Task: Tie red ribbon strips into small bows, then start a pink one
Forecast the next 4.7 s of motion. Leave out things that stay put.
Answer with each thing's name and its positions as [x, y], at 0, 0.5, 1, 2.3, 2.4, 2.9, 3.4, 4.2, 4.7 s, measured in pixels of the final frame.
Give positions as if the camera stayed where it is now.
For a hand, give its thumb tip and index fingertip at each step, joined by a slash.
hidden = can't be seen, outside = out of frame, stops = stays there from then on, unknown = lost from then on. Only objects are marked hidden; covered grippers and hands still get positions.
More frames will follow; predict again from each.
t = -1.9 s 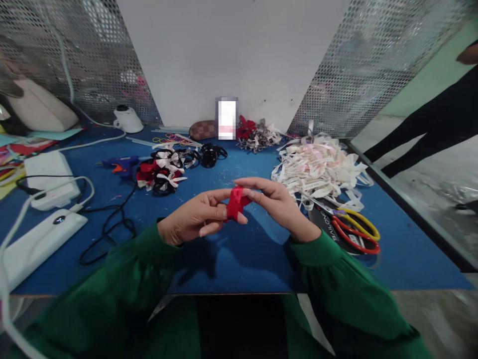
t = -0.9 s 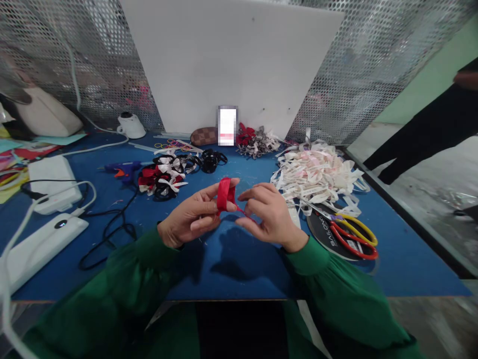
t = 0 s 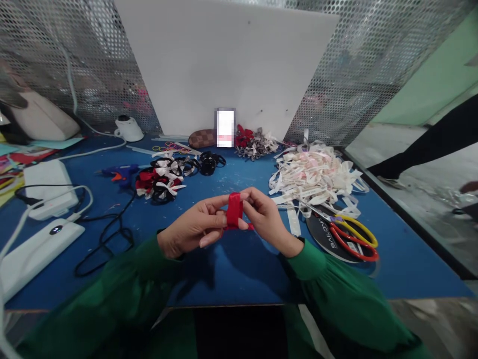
red ribbon strip: [235, 209] [226, 194] [226, 193] [236, 202] [235, 200] [236, 202] [245, 213] [236, 205] [239, 210]
left hand: [236, 220]/[247, 196] [226, 201]/[232, 177] [226, 198]/[227, 169] [228, 213]/[241, 203] [227, 214]/[241, 199] [230, 220]/[244, 204] [230, 227]/[247, 225] [242, 216]/[245, 193] [244, 222]/[250, 199]
right hand: [241, 201]/[239, 203] [234, 205]/[237, 212] [234, 210]/[233, 213] [234, 224]/[227, 216] [237, 218]/[226, 210] [236, 216]/[227, 215] [241, 215]/[233, 185] [244, 198]/[240, 197] [238, 204]/[238, 205]

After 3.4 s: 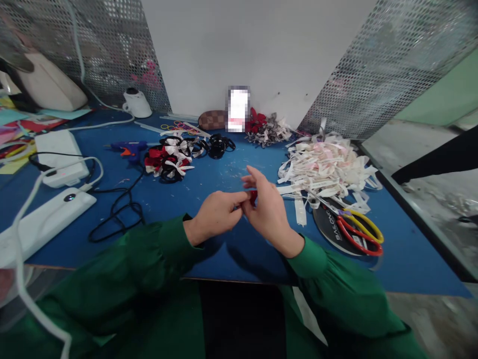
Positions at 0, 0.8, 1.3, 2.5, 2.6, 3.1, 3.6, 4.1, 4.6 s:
red ribbon strip: [253, 197] [246, 188] [249, 193] [245, 186] [245, 186] [239, 180] [240, 174] [260, 144] [258, 150]
left hand: [238, 209]/[254, 209] [252, 198]/[255, 177] [254, 205]/[260, 184] [248, 197]/[253, 178] [248, 198]/[253, 178] [244, 194]/[245, 171] [233, 178]/[237, 162] [263, 155]/[270, 132] [256, 145]/[258, 130]
right hand: [249, 199]/[244, 168] [255, 181]/[251, 180] [248, 187]/[248, 188] [245, 189]/[249, 191] [249, 185]/[250, 186] [246, 189]/[251, 195] [266, 175]/[255, 178] [265, 149]/[264, 114] [278, 133]/[272, 131]

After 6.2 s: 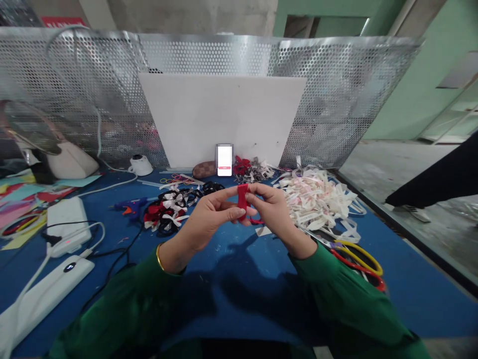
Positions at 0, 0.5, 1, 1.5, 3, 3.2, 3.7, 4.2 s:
red ribbon strip: [243, 200] [223, 185] [227, 194] [241, 198] [235, 200] [231, 194] [225, 184] [233, 193]
left hand: [247, 210]/[251, 187] [224, 186]/[219, 162] [229, 193]/[225, 168] [234, 213]/[245, 189] [232, 211]/[243, 184] [229, 203]/[238, 177] [225, 191]/[228, 166] [231, 203]/[237, 177]
right hand: [245, 194]/[241, 196] [230, 205]/[230, 211] [234, 207]/[234, 216] [254, 188]/[246, 187] [241, 196]/[240, 194] [236, 200]/[236, 203] [234, 203]/[233, 207] [241, 198]/[237, 203]

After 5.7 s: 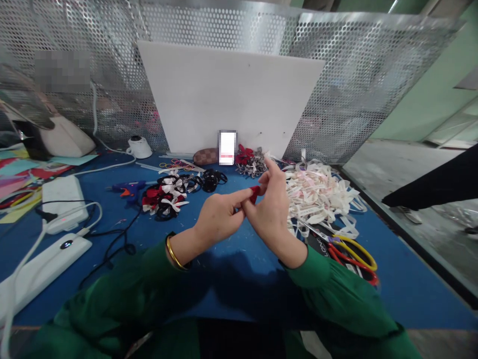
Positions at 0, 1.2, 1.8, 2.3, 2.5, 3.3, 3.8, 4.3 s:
red ribbon strip: [255, 193] [243, 187] [241, 184] [245, 180] [242, 180] [248, 187] [244, 185] [239, 179]
left hand: [239, 210]/[258, 197] [248, 196]/[250, 172] [244, 193]/[245, 170] [241, 198]/[248, 179] [239, 197]/[248, 177] [252, 200]/[254, 178] [248, 196]/[249, 170] [241, 187]/[243, 165]
right hand: [249, 192]/[261, 163] [254, 182]/[249, 171] [261, 177]/[261, 185] [243, 190]/[236, 192] [243, 195]/[235, 193] [244, 189]/[243, 185] [247, 184]/[248, 191] [244, 187]/[242, 187]

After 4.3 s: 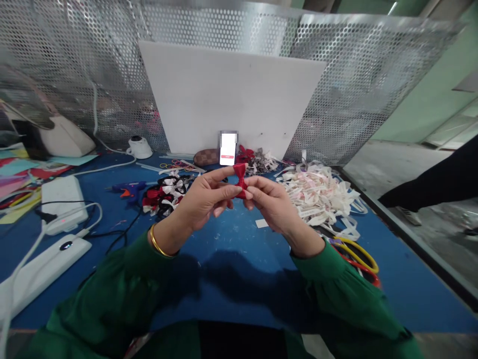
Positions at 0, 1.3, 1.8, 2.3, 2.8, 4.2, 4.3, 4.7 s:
red ribbon strip: [240, 181] [243, 186] [243, 192] [241, 192] [242, 195] [240, 198] [241, 198] [243, 193]
left hand: [243, 189]/[244, 167] [229, 169]/[249, 187] [247, 188]/[248, 187] [245, 188]/[243, 188] [243, 189]/[241, 196] [242, 188]/[241, 198] [244, 190]/[240, 200] [246, 189]/[239, 199]
right hand: [246, 188]/[244, 189] [240, 199]/[243, 206] [251, 181]/[255, 189] [251, 181]/[252, 189] [250, 182]/[257, 189] [241, 189]/[245, 196] [240, 190]/[244, 196] [251, 184]/[257, 193]

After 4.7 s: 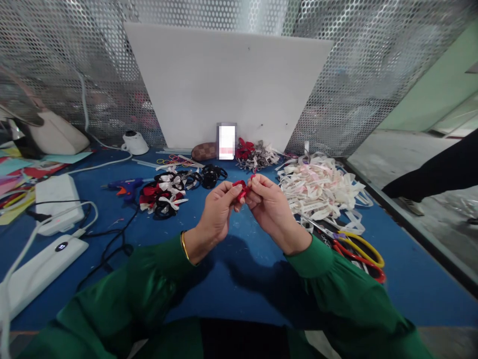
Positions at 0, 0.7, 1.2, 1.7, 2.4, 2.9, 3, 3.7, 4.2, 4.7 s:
left hand: [246, 185]/[238, 195] [243, 189]/[239, 198] [243, 188]/[238, 188] [240, 182]/[236, 194] [250, 194]/[248, 196] [246, 187]/[241, 189] [246, 186]/[241, 189] [243, 187]/[240, 191] [241, 191]/[242, 193] [236, 189]/[243, 190]
right hand: [250, 179]/[258, 188] [238, 188]/[244, 196] [241, 185]/[246, 193] [246, 181]/[249, 189] [246, 179]/[251, 187] [247, 187]/[253, 196] [246, 188]/[253, 196] [248, 179]/[250, 183] [244, 186]/[246, 186] [242, 184]/[244, 189]

